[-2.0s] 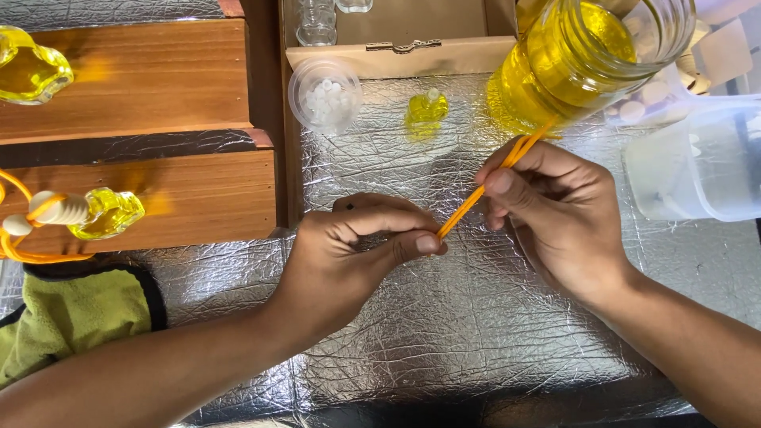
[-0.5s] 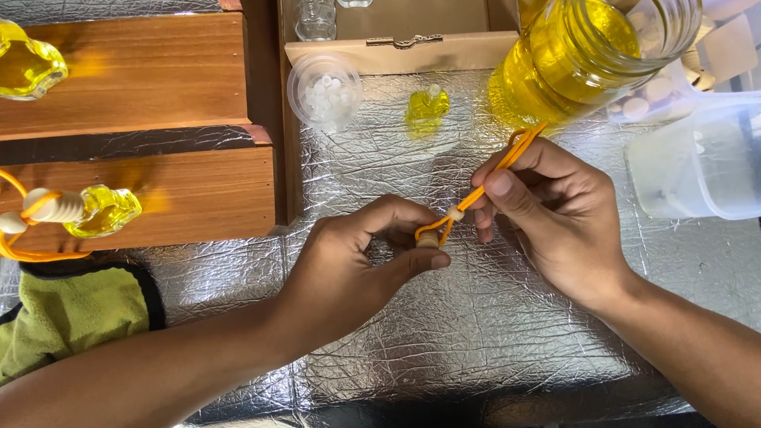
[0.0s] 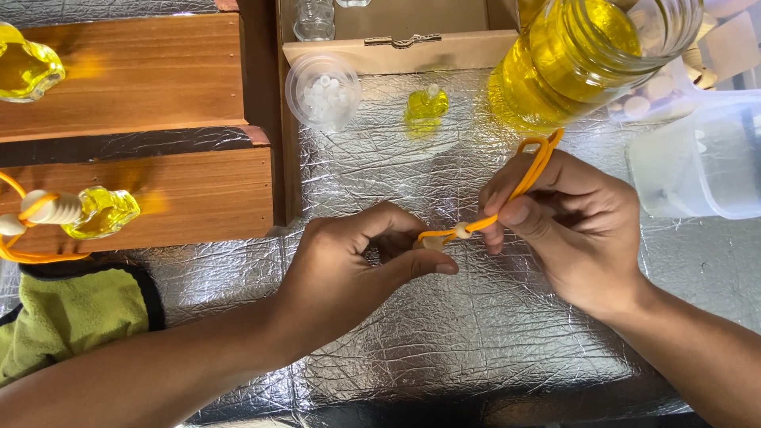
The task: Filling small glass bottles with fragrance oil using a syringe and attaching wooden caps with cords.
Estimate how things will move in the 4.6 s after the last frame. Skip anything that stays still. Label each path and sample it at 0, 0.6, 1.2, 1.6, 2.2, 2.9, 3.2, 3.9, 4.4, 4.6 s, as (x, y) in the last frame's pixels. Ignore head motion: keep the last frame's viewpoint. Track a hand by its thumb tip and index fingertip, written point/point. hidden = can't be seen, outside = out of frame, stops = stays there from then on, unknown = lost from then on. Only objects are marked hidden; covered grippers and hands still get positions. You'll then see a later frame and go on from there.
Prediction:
wooden cap with orange cord and bead: (447, 235) (455, 239) (447, 227) (441, 229) (443, 234) (432, 233) (432, 232) (437, 224) (412, 232) (413, 239)
left hand: (450, 269)/(430, 258) (455, 279)/(433, 269) (438, 255)/(465, 221) (440, 257)/(445, 260) (443, 259)/(446, 253) (444, 265)/(440, 245) (441, 260)/(435, 244) (437, 246)/(448, 227) (432, 243)/(413, 256) (433, 248)/(425, 246)
right hand: (503, 208)/(490, 207) (509, 194)/(504, 192) (462, 212)/(456, 210) (456, 210)/(455, 213) (482, 181)/(474, 186) (459, 220)/(447, 213) (456, 218)/(450, 210) (449, 216)/(449, 220) (443, 214)/(444, 223) (447, 223)/(438, 227)

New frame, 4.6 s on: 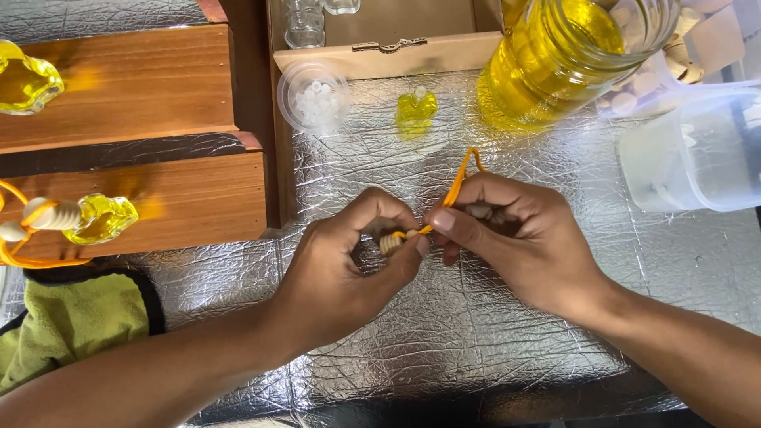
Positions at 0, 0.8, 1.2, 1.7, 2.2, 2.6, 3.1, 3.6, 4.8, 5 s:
wooden cap with orange cord and bead: (404, 238) (420, 217) (455, 182) (489, 172) (488, 167) (486, 156) (474, 167) (452, 190) (443, 192) (444, 184)
small glass bottle of yellow oil: (415, 107) (415, 107) (415, 107) (415, 107) (410, 143) (425, 162) (425, 207) stops
left hand: (423, 246)/(415, 244) (416, 241)/(403, 212) (411, 194)/(411, 170) (427, 176)/(432, 133) (410, 169)/(397, 180) (430, 191)/(418, 156) (415, 233)/(423, 198) (427, 240)/(433, 203) (426, 244)/(419, 206) (418, 232)/(420, 206)
right hand: (437, 222)/(430, 226) (426, 236)/(423, 201) (461, 193)/(452, 142) (500, 164)/(475, 152) (498, 161)/(482, 152) (504, 151)/(479, 137) (492, 168)/(468, 148) (461, 203)/(451, 171) (446, 209)/(445, 177) (448, 204)/(439, 161)

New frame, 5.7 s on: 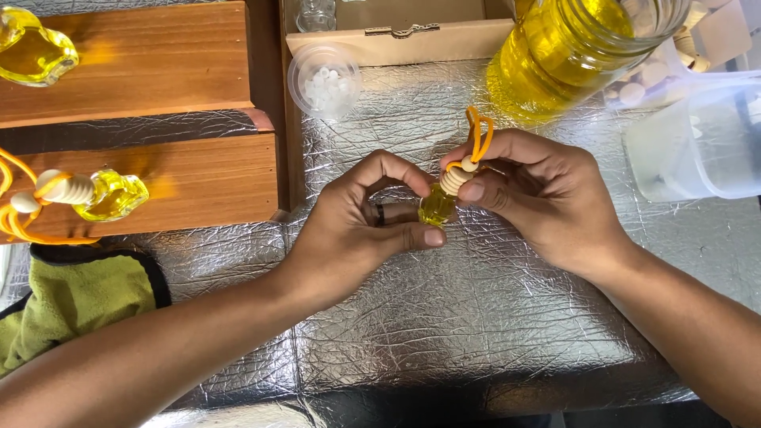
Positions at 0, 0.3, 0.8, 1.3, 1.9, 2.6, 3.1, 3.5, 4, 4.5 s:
wooden cap with orange cord and bead: (455, 177) (464, 170) (460, 169) (461, 168) (457, 166) (454, 178) (455, 187) (458, 190) (455, 205) (445, 214)
small glass bottle of yellow oil: (436, 206) (440, 196) (438, 196) (434, 195) (432, 189) (430, 202) (436, 216) (443, 217) (438, 227) (426, 229)
left hand: (442, 242)/(429, 197) (433, 218)/(424, 183) (430, 218)/(421, 204) (439, 236)/(438, 181) (425, 211)/(417, 169) (431, 227)/(422, 203) (446, 243)/(429, 218) (447, 251)/(436, 209) (444, 250)/(456, 204) (456, 254)/(411, 224)
right hand: (462, 194)/(451, 161) (468, 186)/(458, 153) (463, 187)/(452, 155) (464, 188)/(455, 156) (459, 186)/(450, 154) (464, 193)/(448, 162) (457, 205)/(433, 172) (466, 209)/(439, 182) (458, 213)/(435, 199) (448, 222)/(426, 207)

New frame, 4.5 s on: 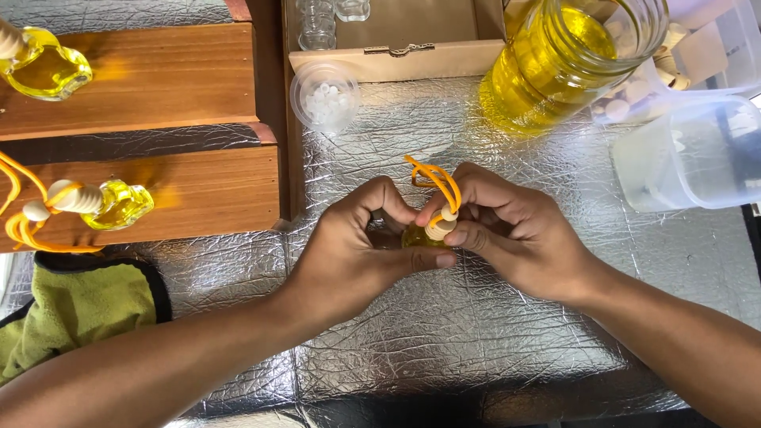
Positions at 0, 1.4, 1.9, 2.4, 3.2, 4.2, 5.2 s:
wooden cap with orange cord and bead: (441, 225) (443, 213) (437, 210) (439, 204) (453, 218) (434, 118) (420, 102)
small glass bottle of yellow oil: (423, 239) (425, 234) (417, 230) (423, 225) (427, 241) (416, 138) (412, 125)
left hand: (452, 264)/(409, 235) (445, 257)/(448, 235) (441, 245)/(425, 253) (441, 251)/(449, 207) (442, 261)/(443, 246) (407, 224)/(428, 216) (431, 258)/(445, 252)
right hand: (444, 232)/(423, 219) (443, 228)/(424, 207) (436, 221)/(418, 205) (447, 222)/(423, 189) (466, 180)/(458, 183) (441, 89)/(438, 93) (425, 125)/(427, 108)

